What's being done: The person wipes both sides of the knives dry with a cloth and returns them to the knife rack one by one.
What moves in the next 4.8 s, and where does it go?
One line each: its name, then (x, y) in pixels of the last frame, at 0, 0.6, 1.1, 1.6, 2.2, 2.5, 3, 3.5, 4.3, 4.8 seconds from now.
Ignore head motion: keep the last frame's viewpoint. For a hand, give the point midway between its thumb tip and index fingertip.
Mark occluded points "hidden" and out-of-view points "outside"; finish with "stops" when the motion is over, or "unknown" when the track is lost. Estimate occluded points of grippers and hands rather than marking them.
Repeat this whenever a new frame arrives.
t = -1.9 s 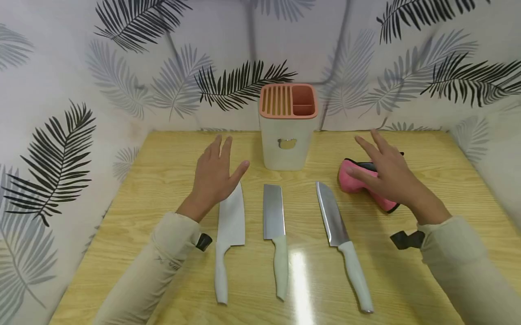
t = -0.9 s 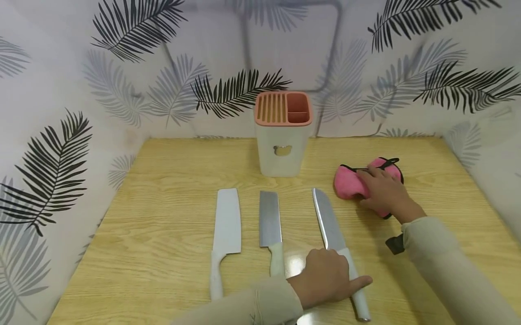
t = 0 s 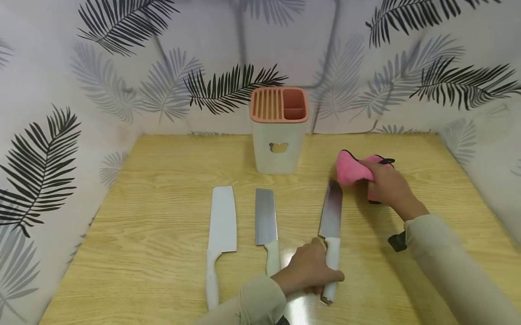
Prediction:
pointed steel knife with white handle: (331, 236) (329, 220) (326, 212) (328, 209) (335, 202) (318, 194) (316, 217) (337, 206) (319, 197) (329, 199)
pink cloth with black trim: (361, 172) (369, 159) (330, 174) (335, 170) (381, 130) (362, 148) (328, 178) (371, 144) (350, 180) (361, 161)
left hand: (327, 258) (327, 240) (329, 230) (325, 238) (326, 238) (318, 228) (317, 225) (323, 240) (322, 218) (317, 229)
right hand: (359, 171) (369, 155) (338, 181) (328, 178) (375, 135) (358, 156) (321, 184) (364, 146) (345, 185) (351, 168)

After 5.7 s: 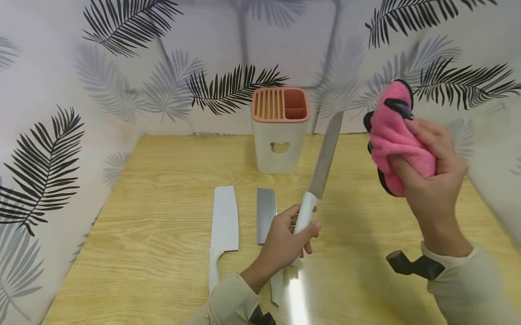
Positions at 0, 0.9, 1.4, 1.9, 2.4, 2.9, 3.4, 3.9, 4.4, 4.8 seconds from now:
pointed steel knife with white handle: (314, 190) (334, 202) (324, 199) (315, 216) (334, 212) (314, 221) (316, 224) (312, 227) stops
small steel cleaver with cream handle: (265, 230) (265, 230) (265, 230) (265, 230) (265, 230) (265, 230) (265, 230) (265, 230) (277, 235) (271, 238)
pink cloth with black trim: (396, 138) (369, 143) (400, 121) (331, 178) (370, 137) (414, 139) (383, 153) (365, 161) (365, 164) (354, 165)
left hand: (315, 211) (318, 241) (318, 235) (321, 234) (324, 242) (314, 235) (318, 240) (315, 240) (281, 255) (274, 259)
right hand: (381, 146) (357, 152) (382, 130) (325, 187) (361, 143) (404, 134) (374, 149) (358, 157) (356, 159) (347, 161)

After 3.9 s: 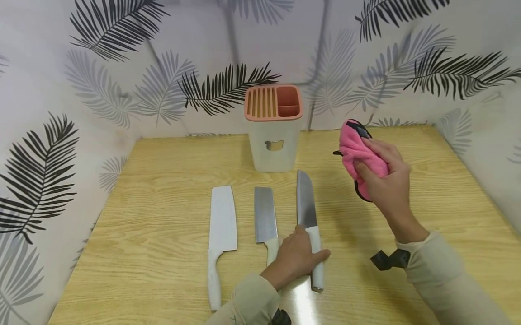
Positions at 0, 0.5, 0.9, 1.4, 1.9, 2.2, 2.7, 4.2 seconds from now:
small steel cleaver with cream handle: (268, 238) (269, 234) (264, 237) (256, 224) (275, 206) (287, 160) (310, 152) (311, 152)
pink cloth with black trim: (359, 157) (359, 159) (348, 161) (348, 163) (325, 166) (288, 204) (306, 191) (301, 195)
left hand: (312, 237) (278, 253) (271, 257) (274, 236) (289, 227) (296, 221) (305, 221) (307, 217)
right hand: (352, 153) (350, 155) (341, 157) (340, 160) (320, 172) (289, 207) (300, 198) (298, 201)

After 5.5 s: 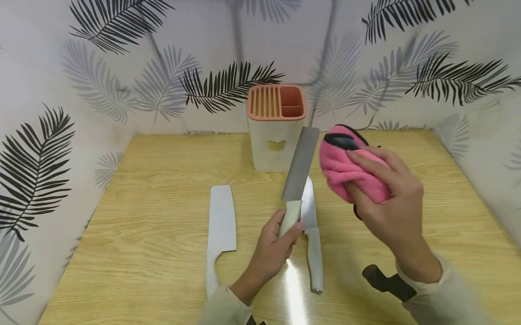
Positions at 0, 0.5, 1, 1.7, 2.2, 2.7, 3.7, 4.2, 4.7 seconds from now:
small steel cleaver with cream handle: (295, 195) (312, 159) (305, 208) (324, 149) (303, 209) (297, 203) (297, 211) (285, 215) (283, 216)
pink cloth with black trim: (348, 164) (302, 205) (334, 166) (309, 199) (321, 174) (392, 140) (321, 181) (307, 194) (364, 147)
left hand: (299, 218) (296, 231) (297, 242) (305, 223) (305, 231) (299, 237) (289, 250) (291, 241) (280, 242)
right hand: (340, 170) (298, 206) (329, 171) (310, 201) (315, 179) (373, 137) (312, 182) (304, 188) (353, 148)

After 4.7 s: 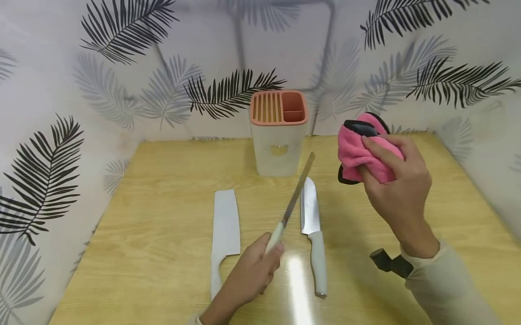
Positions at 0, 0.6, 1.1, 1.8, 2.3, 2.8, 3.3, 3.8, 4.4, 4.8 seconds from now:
small steel cleaver with cream handle: (286, 218) (274, 222) (279, 228) (286, 231) stops
large white cleaver: (225, 244) (225, 244) (225, 244) (225, 244) (225, 240) (240, 218) (284, 177) (289, 216) (281, 221) (301, 216)
pink cloth with black trim: (364, 149) (351, 165) (344, 170) (346, 171) (337, 173) (328, 176) (275, 220) (308, 189) (304, 201) (364, 135)
left hand: (284, 244) (277, 233) (280, 235) (237, 245) (222, 254) (241, 229) (281, 229) (280, 245) (283, 239) (289, 245)
right hand: (354, 150) (344, 166) (337, 170) (338, 172) (333, 175) (322, 181) (275, 221) (300, 187) (299, 199) (352, 134)

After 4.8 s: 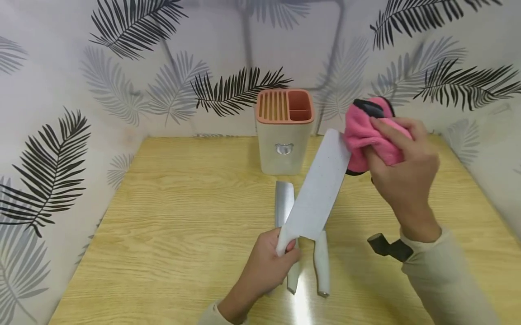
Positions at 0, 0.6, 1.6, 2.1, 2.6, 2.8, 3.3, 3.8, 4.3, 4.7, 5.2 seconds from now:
large white cleaver: (308, 215) (301, 145) (306, 217) (320, 148) (312, 220) (317, 218) (298, 216) (322, 145) (303, 205) (312, 205) (311, 208)
pink cloth with black trim: (372, 135) (301, 194) (352, 160) (311, 198) (330, 174) (349, 153) (334, 179) (303, 193) (332, 159) (371, 122) (346, 157)
left hand: (293, 244) (295, 232) (296, 248) (295, 244) (297, 254) (301, 255) (301, 229) (297, 226) (297, 233) (301, 236) (317, 247)
right hand: (360, 134) (300, 204) (345, 168) (310, 211) (329, 179) (350, 158) (348, 177) (306, 196) (332, 160) (385, 121) (365, 156)

